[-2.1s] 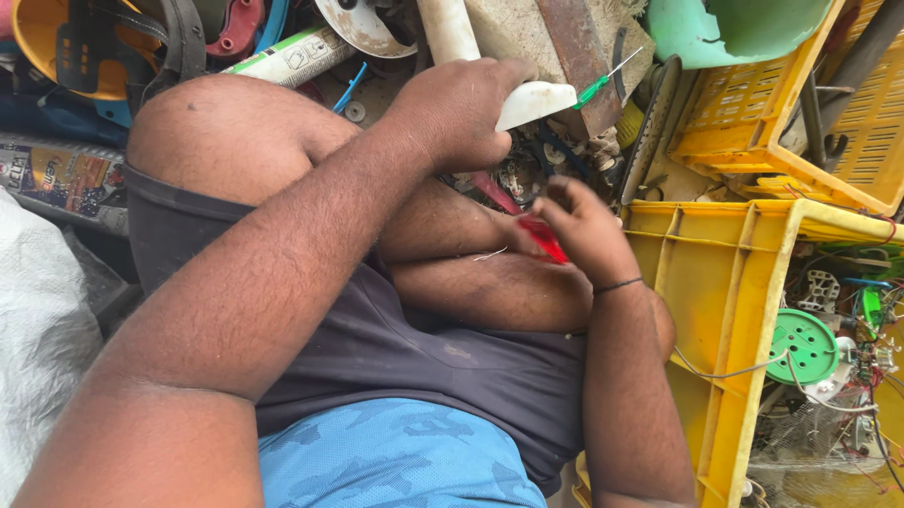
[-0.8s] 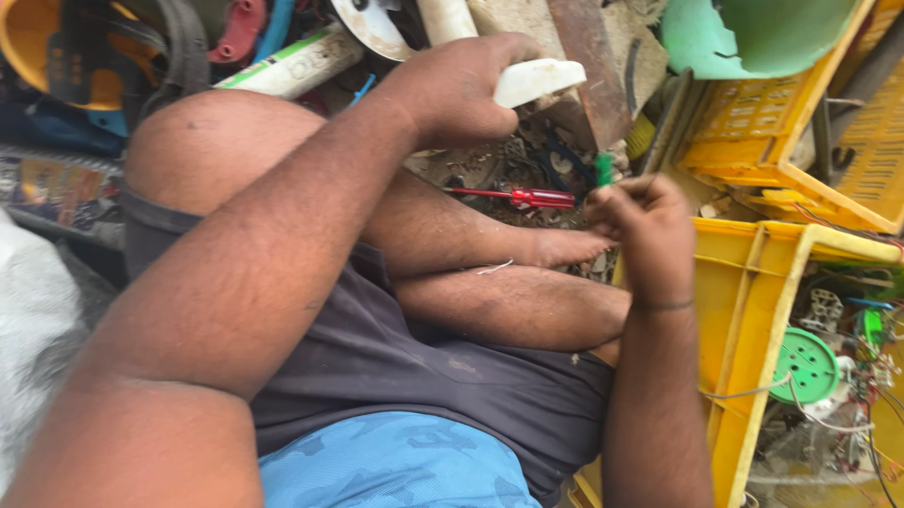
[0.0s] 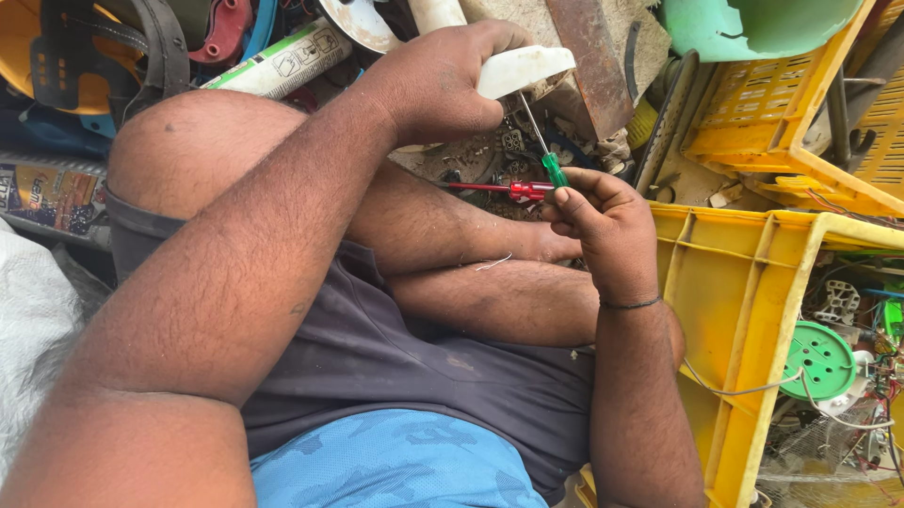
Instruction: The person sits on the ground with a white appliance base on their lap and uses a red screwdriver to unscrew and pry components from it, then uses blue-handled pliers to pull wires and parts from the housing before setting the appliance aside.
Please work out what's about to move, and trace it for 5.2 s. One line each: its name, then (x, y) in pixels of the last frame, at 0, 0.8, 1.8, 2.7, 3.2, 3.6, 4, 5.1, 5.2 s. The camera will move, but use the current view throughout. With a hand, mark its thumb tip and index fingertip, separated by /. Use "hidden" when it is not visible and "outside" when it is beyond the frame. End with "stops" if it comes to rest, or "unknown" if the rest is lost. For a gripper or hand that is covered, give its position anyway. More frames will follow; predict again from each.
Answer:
red screwdriver: (511, 189) (511, 189) (511, 189) (511, 189) (511, 189) (511, 189) (511, 189) (571, 182) (565, 181)
small green screwdriver: (547, 152) (540, 150) (556, 143) (557, 147) (545, 156) (646, 86) (601, 89) stops
right hand: (561, 190)/(558, 175) (552, 183)/(548, 176) (553, 152)/(562, 134) (548, 148)/(567, 142) (562, 143)/(539, 157) (635, 98)/(655, 90) (604, 99)/(621, 87) (578, 225)/(571, 209) (577, 222)/(568, 211)

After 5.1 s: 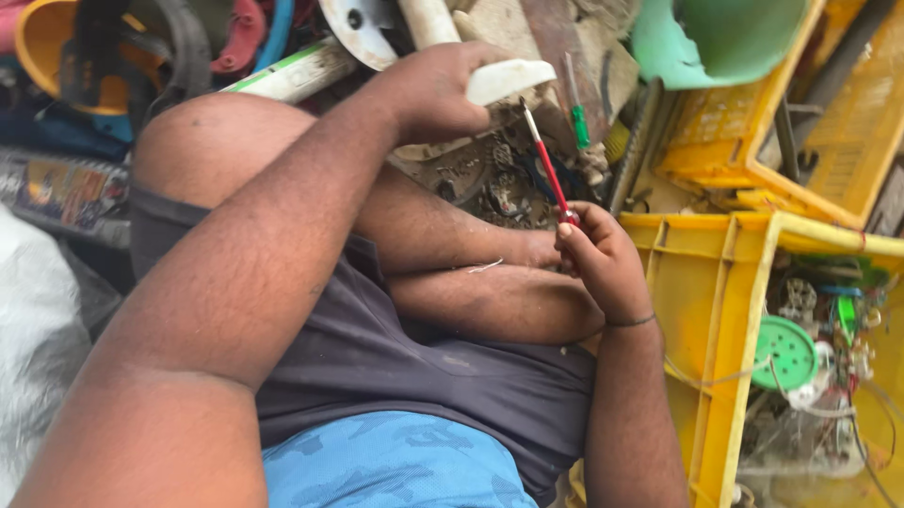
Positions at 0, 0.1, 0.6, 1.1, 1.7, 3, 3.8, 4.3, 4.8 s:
right hand: (563, 226)/(556, 213) (562, 224)/(553, 215) (561, 224)/(552, 218) (561, 222)/(548, 221) (560, 224)/(548, 222) (558, 231)/(573, 221) (551, 222)/(566, 221) (548, 220)/(576, 215) (540, 219)/(569, 211)

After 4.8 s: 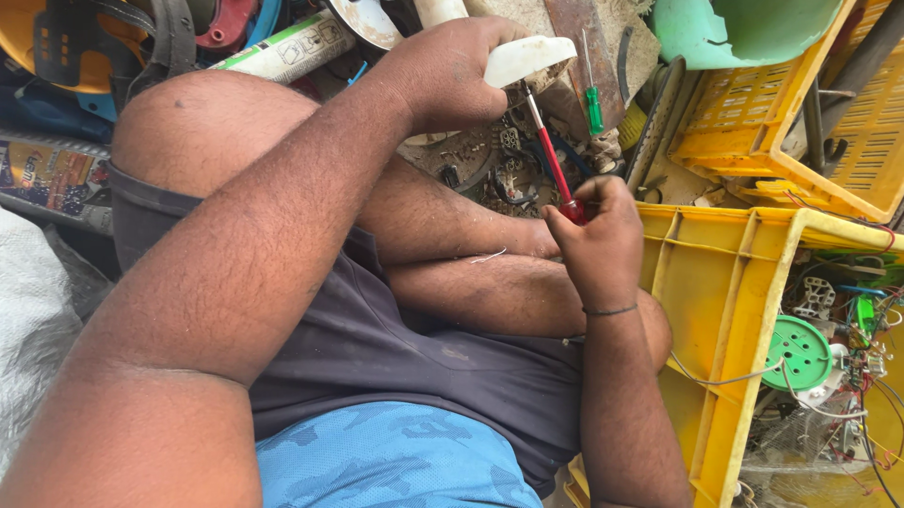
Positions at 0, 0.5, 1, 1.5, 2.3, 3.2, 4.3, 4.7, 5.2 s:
white plastic fan base with stem: (514, 63) (515, 65) (500, 83) (499, 89) (496, 62) (490, 66) (517, 107) (512, 77) (514, 111)
red screwdriver: (559, 175) (560, 159) (530, 194) (508, 195) hidden (530, 224) stops
black switch block with wires: hidden hidden hidden hidden hidden (503, 125) (512, 128) (516, 130) (494, 224)
left hand: (491, 99)/(523, 48) (491, 101)/(524, 47) (538, 48)/(535, 53) (537, 69)/(491, 52) (532, 92)/(495, 66) (524, 89)/(489, 56) (536, 132)/(523, 76) (472, 43)/(462, 80) outside/(468, 10)
right hand: (548, 209)/(579, 201) (550, 187)/(569, 194) (543, 195)/(539, 184) (519, 200)/(522, 196) (487, 74)/(484, 73) (500, 124)/(501, 119) (481, 150)/(485, 144) (514, 145)/(512, 143) (487, 220)/(484, 241)

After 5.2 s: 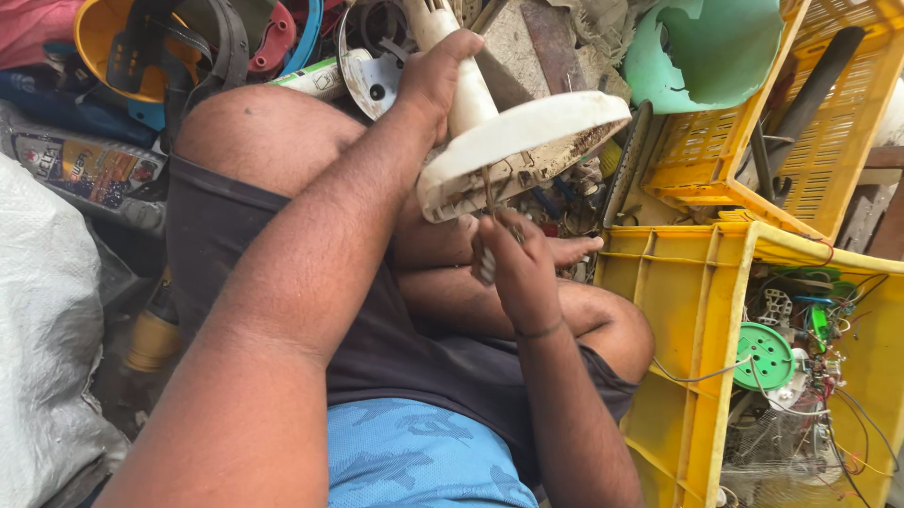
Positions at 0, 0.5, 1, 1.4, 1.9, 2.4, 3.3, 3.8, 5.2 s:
white plastic fan base with stem: (508, 138) (538, 190) (540, 173) (541, 160) (539, 141) (537, 129) (533, 149) (533, 157) (533, 143)
black switch block with wires: (494, 226) (547, 338) (529, 245) (503, 229) (487, 255) (497, 228) (491, 227) (490, 238) (489, 238)
left hand: (477, 44)/(470, 56) (523, 80)/(519, 93) (508, 47)/(493, 61) (498, 25)/(470, 30) (491, 32)/(478, 56) (492, 47)/(482, 69) (501, 58)/(492, 83) (502, 58)/(496, 81) (495, 49)/(485, 71)
right hand: (489, 222)/(486, 241) (531, 346)/(539, 365) (513, 254)/(524, 231) (523, 192)/(529, 180) (505, 215)/(519, 203) (488, 188)/(515, 150) (493, 194)/(482, 184) (493, 197)/(487, 204) (503, 215)/(499, 213)

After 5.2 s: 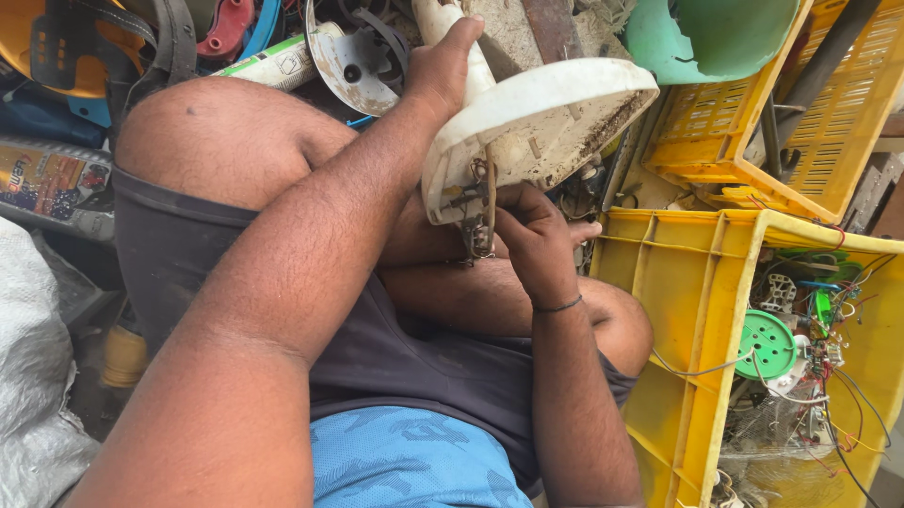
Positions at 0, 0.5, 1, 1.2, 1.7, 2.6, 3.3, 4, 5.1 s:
white plastic fan base with stem: (525, 124) (528, 142) (528, 152) (527, 146) (517, 128) (521, 117) (521, 139) (517, 140) (517, 148)
black switch block with wires: (479, 233) (418, 268) (458, 250) (460, 249) (461, 250) (464, 248) (482, 235) (473, 235) (473, 246)
left hand: (481, 18)/(472, 42) (478, 27)/(439, 41) (478, 13)/(419, 18) (474, 12)/(420, 20) (450, 12)/(406, 39) (459, 25)/(420, 55) (470, 24)/(410, 36) (462, 11)/(402, 30) (473, 26)/(404, 30)
right hand: (493, 209)/(489, 206) (500, 229)/(487, 214) (502, 215)/(488, 201) (500, 202)/(489, 194) (482, 211)/(488, 197) (510, 205)/(509, 200) (544, 203)/(540, 202) (504, 192)/(485, 183) (502, 183)/(519, 157)

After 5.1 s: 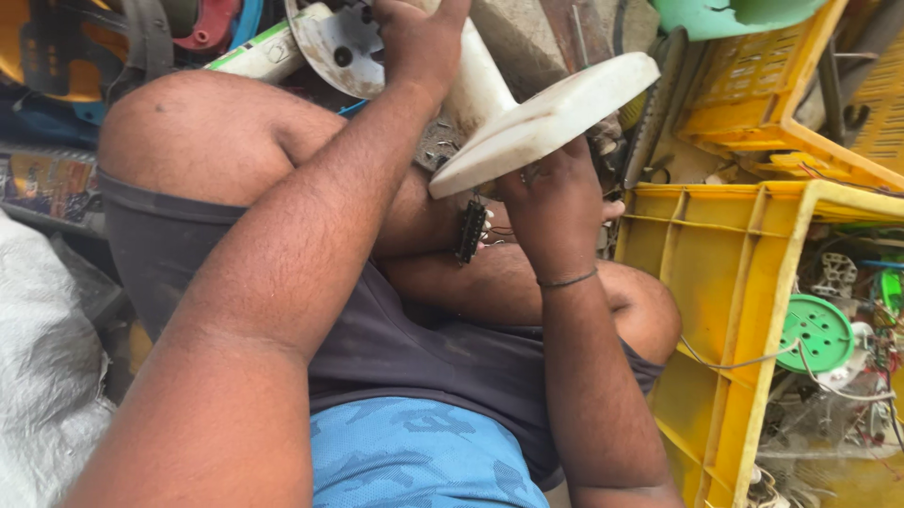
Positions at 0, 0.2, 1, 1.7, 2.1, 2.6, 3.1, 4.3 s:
white plastic fan base with stem: (528, 121) (526, 127) (531, 120) (527, 144) hidden hidden hidden hidden
blue-handled pliers: hidden hidden hidden hidden (558, 135) (558, 135) (568, 134) (556, 160)
black switch block with wires: (475, 230) (476, 233) (491, 228) (503, 223) hidden hidden hidden hidden
left hand: outside/(402, 1) (475, 5)/(416, 11) (484, 36)/(417, 41) (492, 3)/(435, 3) unknown
right hand: (503, 161)/(520, 131) (505, 163)/(517, 149) (523, 158)/(529, 143) (512, 178)/(531, 174) (589, 159)/(604, 121) (602, 143)/(604, 138) (541, 155)/(555, 145) (579, 239)/(557, 215)

